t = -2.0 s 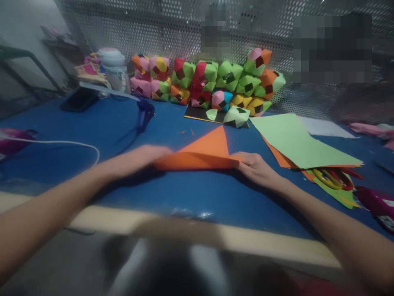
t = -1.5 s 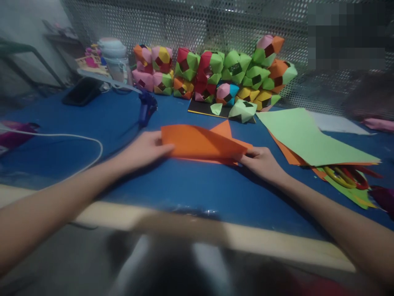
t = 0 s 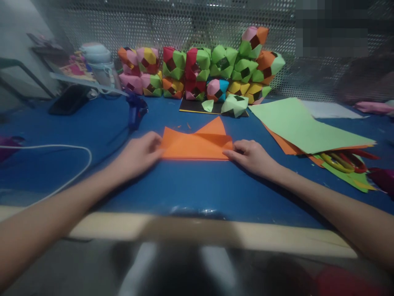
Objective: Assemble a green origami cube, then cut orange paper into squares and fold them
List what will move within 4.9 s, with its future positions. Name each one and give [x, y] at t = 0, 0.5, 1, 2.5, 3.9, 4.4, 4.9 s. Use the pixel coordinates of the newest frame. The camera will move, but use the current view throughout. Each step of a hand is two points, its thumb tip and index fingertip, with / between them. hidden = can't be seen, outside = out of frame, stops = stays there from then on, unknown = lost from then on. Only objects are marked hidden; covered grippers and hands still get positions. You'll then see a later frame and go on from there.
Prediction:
left hand: [164, 151]/[161, 147] [163, 153]/[165, 144] [171, 152]/[179, 150] [149, 162]/[161, 168] [188, 147]/[186, 149] [195, 150]/[193, 138] [194, 153]/[195, 138]
right hand: [224, 150]/[241, 158] [223, 152]/[237, 160] [225, 150]/[227, 148] [248, 157]/[230, 166] [189, 143]/[186, 145] [190, 152]/[195, 134] [193, 151]/[200, 136]

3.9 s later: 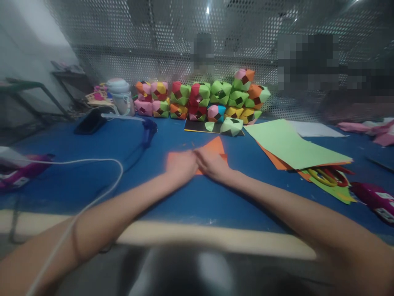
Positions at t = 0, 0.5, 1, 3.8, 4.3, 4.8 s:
orange paper sheet: [202, 156] [200, 159] [203, 160] [207, 158] [211, 162] [203, 165]
white charging cable: [112, 160] [112, 160] [112, 160] [112, 160] [55, 172] outside
left hand: [194, 162]/[191, 164] [200, 165]/[197, 154] [199, 167]/[199, 154] [184, 151]/[190, 150] [195, 157]/[200, 159] [170, 166]/[173, 171]
right hand: [194, 158]/[191, 160] [195, 167]/[198, 150] [198, 166]/[203, 152] [176, 189]/[171, 175] unknown

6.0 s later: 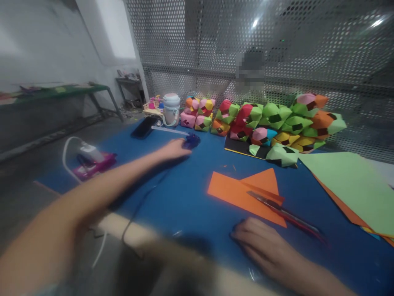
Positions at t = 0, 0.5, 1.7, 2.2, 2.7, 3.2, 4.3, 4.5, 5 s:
black smartphone: [145, 127] [145, 127] [149, 120] [150, 122] [150, 125] [147, 121] [160, 110] [168, 115] [179, 124]
left hand: [189, 152]/[187, 148] [191, 146]/[188, 144] [154, 128]/[143, 122] unknown
right hand: [244, 244]/[230, 241] [246, 246]/[230, 241] [251, 231]/[233, 237] unknown

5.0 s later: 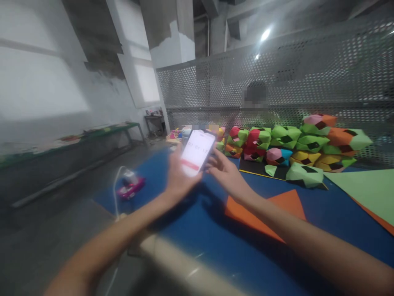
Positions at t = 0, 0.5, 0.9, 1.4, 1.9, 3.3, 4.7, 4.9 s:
black smartphone: [197, 152] [159, 133] [167, 147] [171, 152] [174, 154] stops
left hand: [200, 171]/[180, 143] [167, 148]/[147, 131] [173, 158]/[158, 144] [175, 159]/[165, 149] [182, 169]/[182, 168] [313, 249]/[282, 250] [241, 181]/[239, 184] [243, 179]/[237, 186]
right hand: [208, 170]/[205, 145] [232, 214]/[223, 196] [244, 247]/[231, 226] [243, 247]/[230, 226] [260, 259]/[239, 237] [302, 253]/[293, 248] [329, 234]/[333, 246] [334, 221]/[336, 232]

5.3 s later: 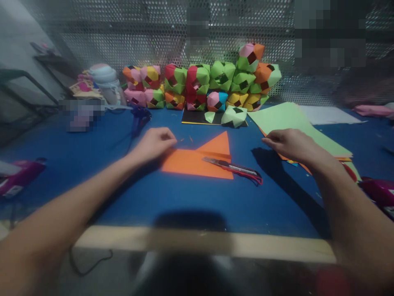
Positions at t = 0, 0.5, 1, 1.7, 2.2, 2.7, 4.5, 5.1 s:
red and black utility knife: [235, 169] [235, 169] [232, 168] [254, 147] [246, 146] [231, 156] [247, 173] [248, 173]
left hand: [177, 142]/[173, 144] [166, 129]/[159, 138] [181, 155]/[186, 153] [178, 160]/[184, 159] [174, 154]/[182, 149] [183, 158]/[188, 157] unknown
right hand: [263, 141]/[267, 148] [274, 152]/[279, 156] [233, 172]/[235, 171] [254, 152]/[260, 153] [249, 152]/[248, 150] [236, 163]/[235, 159] [252, 178]/[243, 172] [253, 179]/[243, 174]

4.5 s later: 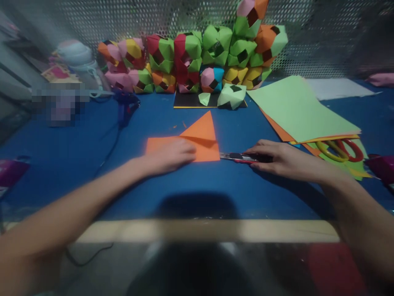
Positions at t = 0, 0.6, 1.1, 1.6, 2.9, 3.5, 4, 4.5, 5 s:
red and black utility knife: [245, 158] [245, 159] [244, 161] [246, 162] [243, 168] [240, 171] [234, 172] [231, 173] [228, 173]
right hand: [249, 163]/[240, 158] [250, 165]/[241, 159] [250, 167]/[242, 161] [253, 168]/[247, 164] [252, 175]/[248, 172] [247, 181]/[244, 175] [241, 182]/[235, 175] [236, 184]/[231, 177] [233, 185]/[226, 176]

